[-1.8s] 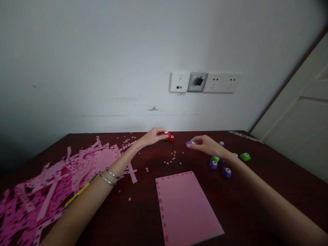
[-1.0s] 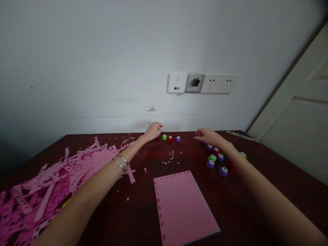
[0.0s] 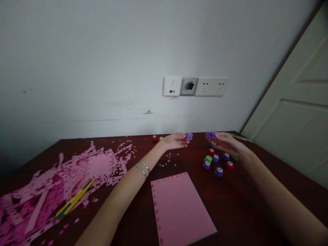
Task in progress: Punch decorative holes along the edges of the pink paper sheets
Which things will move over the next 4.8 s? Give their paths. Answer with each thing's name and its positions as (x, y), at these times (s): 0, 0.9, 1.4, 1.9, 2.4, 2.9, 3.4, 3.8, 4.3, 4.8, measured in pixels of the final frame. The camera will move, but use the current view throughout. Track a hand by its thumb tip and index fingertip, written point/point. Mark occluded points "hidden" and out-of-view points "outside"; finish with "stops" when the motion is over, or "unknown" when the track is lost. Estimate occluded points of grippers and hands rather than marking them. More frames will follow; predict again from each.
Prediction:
purple craft punch: (189, 137) (146, 134) (147, 135) stops
purple craft punch: (211, 135) (179, 137) stops
purple craft punch: (207, 165) (207, 165) (207, 165) (208, 164) (184, 142) (158, 143) (147, 136) stops
red craft punch: (211, 152) (211, 152) (211, 152) (211, 151) (203, 140) (189, 141) (185, 138) stops
green craft punch: (208, 159) (208, 159) (208, 159) (208, 159) (208, 159) (208, 159) (208, 159) (208, 159) (206, 156) (184, 153)
purple craft punch: (219, 172) (219, 172) (219, 172) (219, 172) (219, 172) (219, 172) (219, 172) (219, 172) (217, 168) (202, 154)
left hand: (188, 136)/(191, 138) (149, 136)/(147, 136) (154, 134)/(153, 130) (216, 172)/(205, 161) (182, 146)/(188, 140) (159, 147)/(160, 143) (146, 139)/(147, 136) (174, 145)/(173, 142) (210, 160)/(205, 158) (182, 155)/(184, 158)
right hand: (212, 135)/(205, 138) (179, 140)/(181, 139) (193, 138)/(193, 137) (211, 153)/(208, 151) (206, 142)/(198, 136) (188, 144)/(187, 139) (187, 139)/(186, 134) (213, 157)/(216, 157) (216, 170)/(217, 170) (208, 156)/(199, 157)

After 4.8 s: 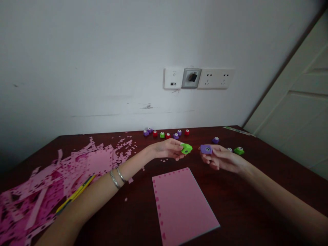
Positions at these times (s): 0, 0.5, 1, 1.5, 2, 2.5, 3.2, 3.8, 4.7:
green craft punch: (187, 148) (154, 141) (154, 138) (154, 135) stops
purple craft punch: (206, 150) (184, 138) (182, 136) stops
purple craft punch: (218, 154) (218, 154) (218, 154) (214, 148) (172, 133) (158, 142) (161, 137) stops
purple craft punch: (215, 140) (215, 140) (215, 140) (215, 139) (196, 135) (192, 137) (186, 135) stops
red craft punch: (233, 161) (233, 161) (233, 161) (233, 161) (233, 161) (233, 161) (233, 161) (228, 159) (180, 149)
purple craft punch: (230, 150) (230, 150) (230, 150) (230, 150) (230, 150) (230, 150) (230, 150) (230, 151) (196, 151)
left hand: (185, 150)/(186, 153) (156, 143)/(152, 143) (166, 136)/(166, 133) (220, 153)/(214, 151) (170, 132)/(177, 135) (160, 145)/(160, 143) (181, 142)/(181, 139) (232, 163)/(225, 158) (176, 151)/(180, 151)
right hand: (212, 151)/(201, 152) (185, 140)/(186, 138) (212, 133)/(213, 131) (211, 140)/(211, 139) (201, 134)/(189, 131) (189, 139)/(188, 136) unknown

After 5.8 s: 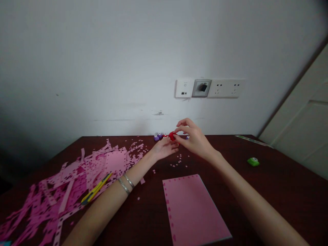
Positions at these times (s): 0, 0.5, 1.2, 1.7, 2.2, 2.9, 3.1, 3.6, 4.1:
red craft punch: (173, 137) (172, 136) (173, 137) (166, 130) (161, 124) (164, 143) (164, 143) stops
green craft punch: (253, 162) (253, 162) (253, 162) (253, 162) (253, 162) (253, 161) (251, 161) (220, 147) (197, 150)
left hand: (171, 139)/(174, 138) (172, 139)/(174, 138) (173, 137)/(177, 138) (164, 126)/(170, 133) (160, 126)/(160, 129) (165, 147)/(163, 146) (166, 146)/(165, 142) (171, 140)/(171, 140) (188, 152)/(189, 141)
right hand: (176, 136)/(174, 135) (178, 138)/(177, 139) (177, 138)/(177, 141) (171, 141)/(169, 142) (134, 162)/(125, 157) (251, 159)/(254, 155) (245, 161)/(250, 159) (223, 147)/(216, 142) (201, 149)/(190, 140)

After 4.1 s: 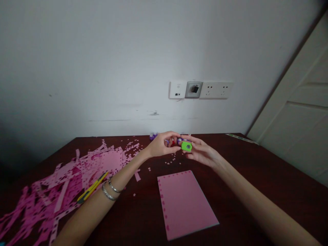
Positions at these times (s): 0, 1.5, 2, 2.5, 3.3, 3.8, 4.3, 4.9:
green craft punch: (187, 146) (199, 152) stops
yellow utility knife: (93, 187) (86, 195) (96, 180) (112, 156) (203, 189) (201, 199) (221, 186) (209, 164)
light pink punched paper sheet: (185, 202) (185, 202) (185, 202) (185, 202) (185, 202) (182, 203) (183, 199) (178, 161)
dark pink paper sheet: hidden hidden hidden hidden hidden hidden (191, 229) (184, 174)
left hand: (180, 149)/(181, 138) (98, 187)/(87, 190) unknown
right hand: (192, 146)/(182, 137) (196, 153)/(194, 151) (199, 157)/(197, 157) (170, 176)/(165, 172) (195, 189)/(202, 189) (198, 205)/(200, 201) (202, 186)/(210, 183) (192, 160)/(198, 162)

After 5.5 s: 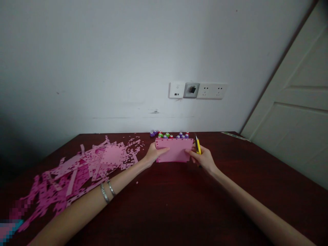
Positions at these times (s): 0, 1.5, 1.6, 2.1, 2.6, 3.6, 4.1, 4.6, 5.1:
yellow utility knife: (198, 146) (202, 144) (201, 146) (201, 146) (201, 147) (190, 147) stops
light pink punched paper sheet: (174, 150) (177, 147) (177, 147) (177, 147) (177, 148) (175, 158) stops
left hand: (170, 149)/(168, 144) (166, 146)/(167, 139) (166, 147)/(167, 142) (162, 150)/(161, 155) (163, 150)/(166, 153) (161, 160)/(162, 160) (162, 156)/(161, 151) (163, 152)/(161, 148) (163, 152)/(162, 148)
right hand: (186, 150)/(190, 152) (191, 146)/(192, 147) (192, 148)/(193, 148) (192, 148)/(192, 148) (193, 148)/(192, 148) (188, 156)/(188, 155) stops

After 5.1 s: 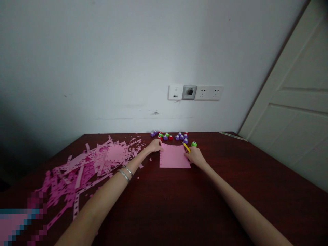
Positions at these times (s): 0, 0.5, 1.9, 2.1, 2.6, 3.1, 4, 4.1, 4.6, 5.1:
yellow utility knife: (187, 148) (186, 147) (193, 173) (192, 173) (197, 173) (205, 171) (195, 186) (194, 184) (193, 183) hidden
light pink punched paper sheet: (174, 156) (174, 156) (167, 199) (170, 195) (174, 193) (177, 198) stops
left hand: (163, 151)/(162, 147) (162, 150)/(163, 148) (177, 167)/(178, 167) (175, 169)/(178, 166) (185, 211)/(182, 187) (184, 210)/(185, 188) (184, 205)/(184, 183) (185, 203)/(184, 183) (185, 196)/(185, 180) (184, 188)/(186, 176)
right hand: (187, 154)/(186, 154) (187, 155)/(186, 154) (184, 179)/(189, 182) (184, 185)/(190, 181) (194, 181)/(192, 177) (201, 175)/(198, 172) (199, 192)/(191, 182) (199, 191)/(190, 181) (198, 190)/(189, 179) unknown

